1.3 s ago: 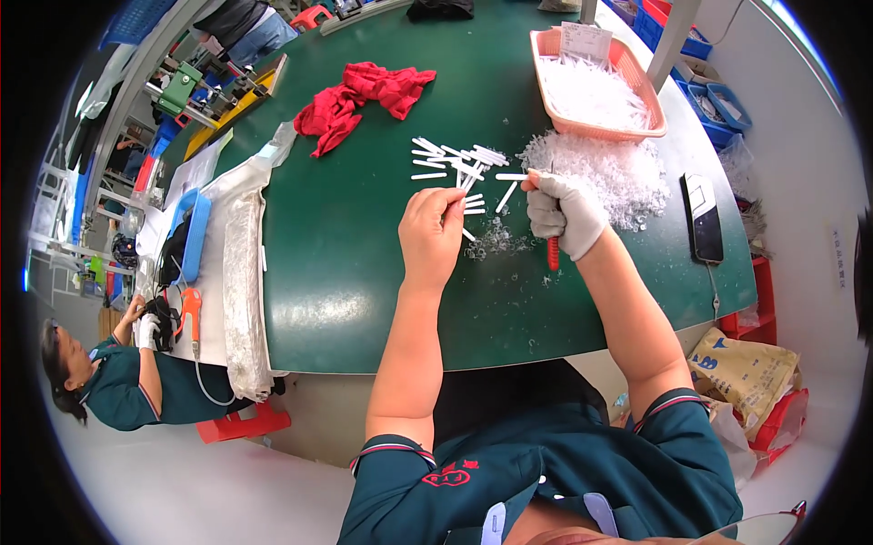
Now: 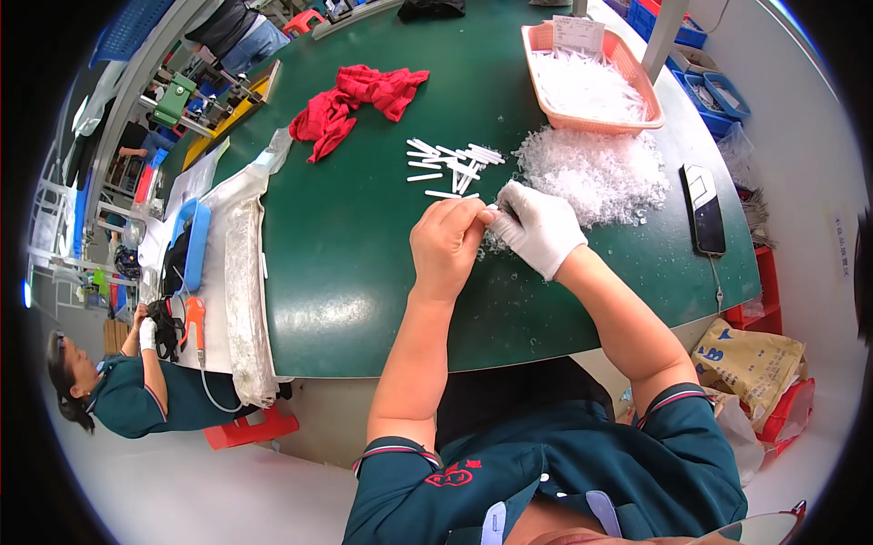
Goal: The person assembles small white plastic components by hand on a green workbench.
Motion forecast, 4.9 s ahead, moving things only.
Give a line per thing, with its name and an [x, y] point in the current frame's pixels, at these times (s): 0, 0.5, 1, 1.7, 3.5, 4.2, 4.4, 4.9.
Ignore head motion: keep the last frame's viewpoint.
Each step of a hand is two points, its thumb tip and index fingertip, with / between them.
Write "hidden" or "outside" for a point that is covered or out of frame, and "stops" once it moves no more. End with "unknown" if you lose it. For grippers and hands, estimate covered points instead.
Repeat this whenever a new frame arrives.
red-handled cutter: [507, 207] [503, 203] [515, 199] [533, 212] [548, 244] [531, 222] [526, 216] [513, 199]
small white plastic stick: hidden hidden hidden [466, 227] [495, 187] [512, 193] [490, 199] [490, 200]
left hand: [477, 215]/[483, 207] [478, 216]/[486, 210] [483, 217]/[485, 207] [446, 231]/[457, 222] [487, 197]/[484, 188] [481, 188]/[474, 189] [473, 200]/[464, 195] [480, 208]/[482, 201]
right hand: [488, 215]/[507, 209] [490, 215]/[508, 212] [500, 205]/[514, 203] [499, 186]/[505, 191] [510, 185]/[513, 196] [517, 182]/[524, 184] [495, 191]/[504, 181] [492, 205]/[516, 200]

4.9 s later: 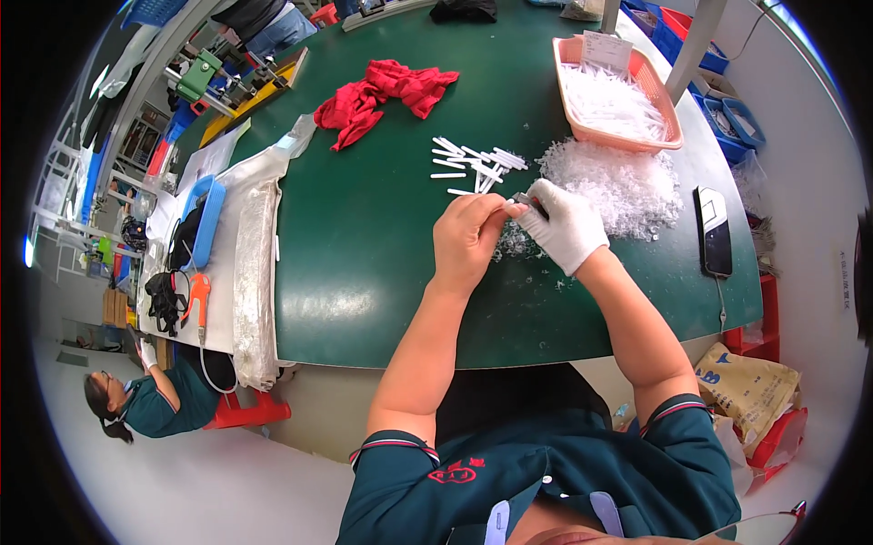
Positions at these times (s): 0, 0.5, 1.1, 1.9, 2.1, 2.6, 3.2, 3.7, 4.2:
red-handled cutter: [533, 204] [532, 207] [529, 210] [568, 169] [553, 181] [538, 190] [533, 193] [531, 196] [521, 205]
left hand: [501, 210]/[504, 203] [504, 211]/[506, 205] [500, 209]/[496, 201] [477, 209]/[486, 193] [474, 214]/[486, 196] [465, 221]/[476, 189] [468, 230]/[478, 209] [483, 211]/[480, 199] [474, 202]/[469, 195]
right hand: [514, 208]/[536, 205] [516, 208]/[536, 207] [512, 216]/[534, 214] [548, 164]/[552, 172] [528, 185]/[541, 189] [520, 198]/[535, 198] [517, 201]/[533, 201] [513, 205]/[531, 202] [497, 214]/[516, 213]

